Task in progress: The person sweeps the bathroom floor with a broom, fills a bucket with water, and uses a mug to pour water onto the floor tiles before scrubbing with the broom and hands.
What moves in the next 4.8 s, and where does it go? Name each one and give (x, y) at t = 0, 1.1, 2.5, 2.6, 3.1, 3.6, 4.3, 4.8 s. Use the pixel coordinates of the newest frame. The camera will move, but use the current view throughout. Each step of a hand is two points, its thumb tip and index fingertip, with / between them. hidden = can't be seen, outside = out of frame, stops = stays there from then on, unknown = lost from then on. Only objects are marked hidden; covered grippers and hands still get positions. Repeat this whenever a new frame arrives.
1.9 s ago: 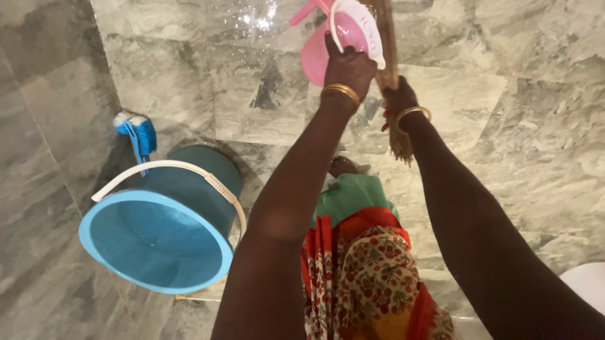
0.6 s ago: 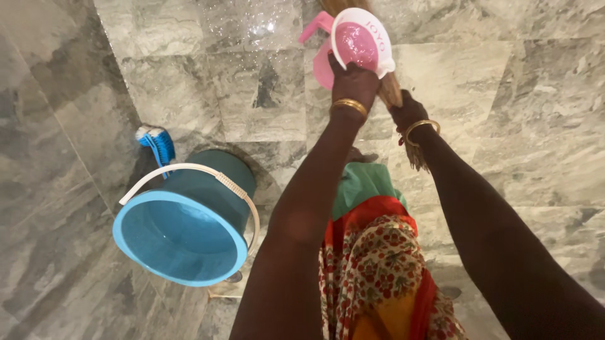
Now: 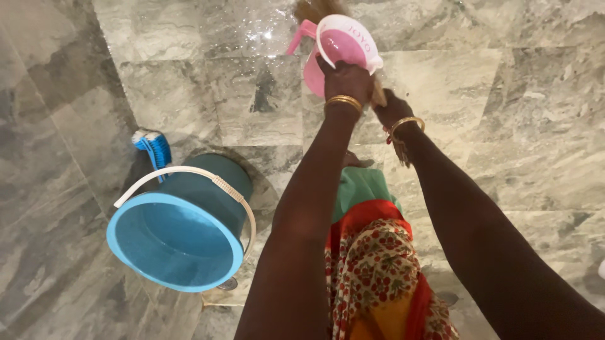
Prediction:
pink mug with white rim: (338, 54) (233, 82) (191, 238) (197, 234) (185, 229) stops
stick broom with red tie: (376, 87) (300, 55) (247, 137) (252, 138) (218, 153) (212, 173) (146, 182) (112, 220)
left hand: (362, 83)/(356, 82) (264, 100)/(264, 102) (204, 228)/(203, 223) (212, 226)/(208, 219) (212, 208)/(183, 186) (207, 229)/(165, 205) (177, 261)/(101, 236) (180, 261)/(139, 224)
right hand: (376, 103)/(381, 99) (307, 87)/(317, 81) (269, 153)/(276, 140) (277, 156)/(283, 142) (248, 178)/(252, 156) (243, 200)/(248, 174) (210, 221)/(201, 186) (196, 229)/(189, 184)

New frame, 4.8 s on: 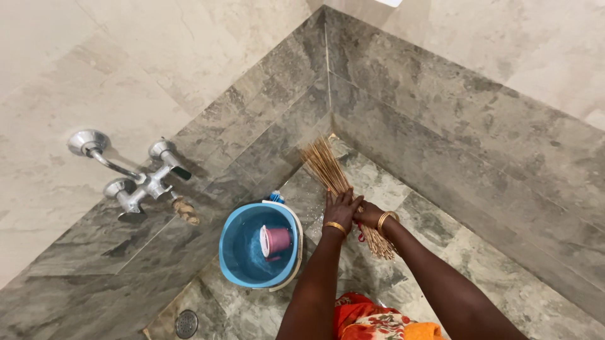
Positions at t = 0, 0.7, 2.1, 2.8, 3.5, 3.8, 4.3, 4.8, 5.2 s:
stick broom with red tie: (342, 192) (352, 190) (472, 240) (499, 248) (518, 232) (512, 231) (503, 226) stops
left hand: (350, 214)/(361, 195) (345, 213)/(359, 196) (474, 237)/(480, 218) (498, 243)/(511, 227) (518, 238)/(527, 213) (510, 237)/(522, 215) (523, 228)/(542, 214) (529, 235)/(559, 216) (556, 255)/(598, 243)
right hand: (352, 215)/(353, 206) (349, 220)/(365, 200) (480, 238)/(500, 221) (504, 240)/(524, 236) (520, 230)/(547, 230) (529, 239)/(549, 237) (534, 231)/(554, 221) (539, 231)/(559, 220) (572, 270)/outside

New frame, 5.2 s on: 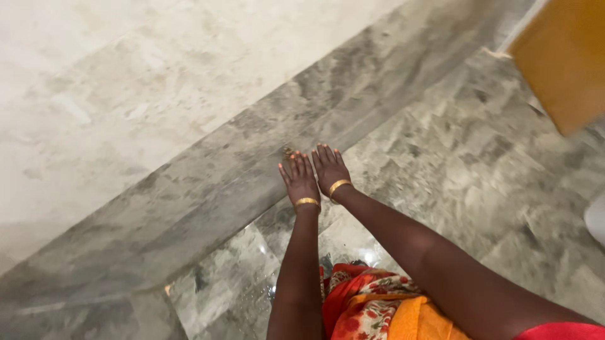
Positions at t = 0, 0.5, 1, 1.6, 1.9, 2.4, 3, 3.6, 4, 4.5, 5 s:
left hand: (309, 177)/(304, 153) (380, 194)/(387, 163) (443, 202)/(458, 174) (528, 211)/(554, 182) (543, 212)/(567, 185) (601, 213)/outside (597, 180)/outside outside (602, 191)/outside outside outside
right hand: (321, 172)/(314, 149) (392, 188)/(395, 161) (448, 202)/(460, 176) (531, 206)/(546, 180) (555, 206)/(569, 182) outside outside outside outside outside outside

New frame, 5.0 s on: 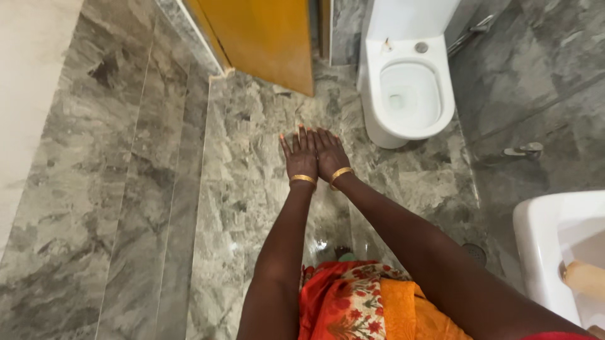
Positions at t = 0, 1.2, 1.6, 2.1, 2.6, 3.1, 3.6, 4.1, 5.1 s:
left hand: (310, 157)/(309, 127) (252, 193)/(237, 168) (229, 224)/(208, 205) (206, 288)/(176, 273) outside outside outside outside outside
right hand: (314, 155)/(313, 131) (256, 185)/(243, 167) (231, 217)/(215, 201) (203, 281)/(183, 266) outside outside outside outside outside

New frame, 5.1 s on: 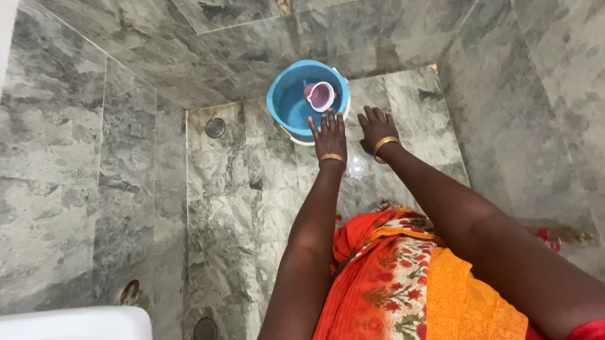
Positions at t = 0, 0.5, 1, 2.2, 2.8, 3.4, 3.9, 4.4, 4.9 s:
blue bucket with white handle: (308, 100) (308, 100) (308, 100) (308, 100) (312, 104) (311, 164) (305, 208) (302, 207) (300, 212)
left hand: (338, 140)/(337, 113) (348, 111)/(344, 90) (331, 109)/(320, 93) (322, 134)/(315, 126) (322, 140)/(320, 138) (317, 206)/(312, 199) (319, 252)/(316, 247) (324, 244)/(319, 243) (328, 244)/(325, 242)
right hand: (362, 143)/(360, 114) (354, 119)/(347, 98) (338, 106)/(322, 94) (331, 141)/(321, 129) (333, 148)/(331, 139) (328, 217)/(320, 205) (333, 251)/(324, 246) (289, 245)/(291, 241) (305, 245)/(290, 237)

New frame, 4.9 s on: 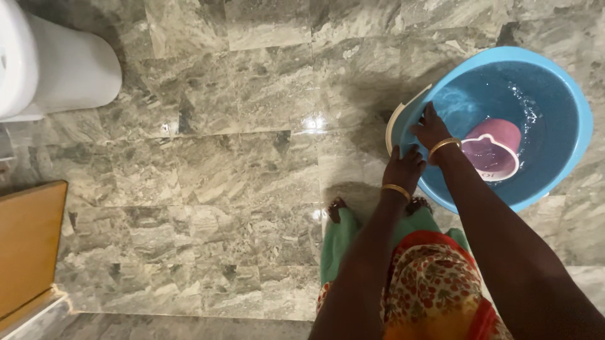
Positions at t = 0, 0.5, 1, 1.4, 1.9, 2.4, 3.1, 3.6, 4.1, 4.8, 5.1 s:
blue bucket with white handle: (492, 129) (481, 118) (491, 115) (498, 116) (501, 115) (480, 112) (421, 96) (384, 83) stops
left hand: (418, 169)/(419, 163) (410, 173)/(418, 166) (426, 174)/(431, 167) (415, 164)/(413, 162) (417, 164)/(423, 153) (393, 134)/(390, 130) (348, 134)/(358, 115) (343, 148)/(339, 132) (350, 172)/(341, 140) (356, 220)/(323, 189) (333, 282)/(287, 267)
right hand: (413, 127)/(428, 100) (401, 137)/(407, 109) (412, 145)/(414, 113) (420, 149)/(412, 117) (425, 200)/(434, 160) (399, 165)/(393, 146) (363, 150)/(352, 132) (362, 151)/(353, 142) (367, 162)/(347, 139) (368, 213)/(332, 180) (337, 273)/(292, 250)

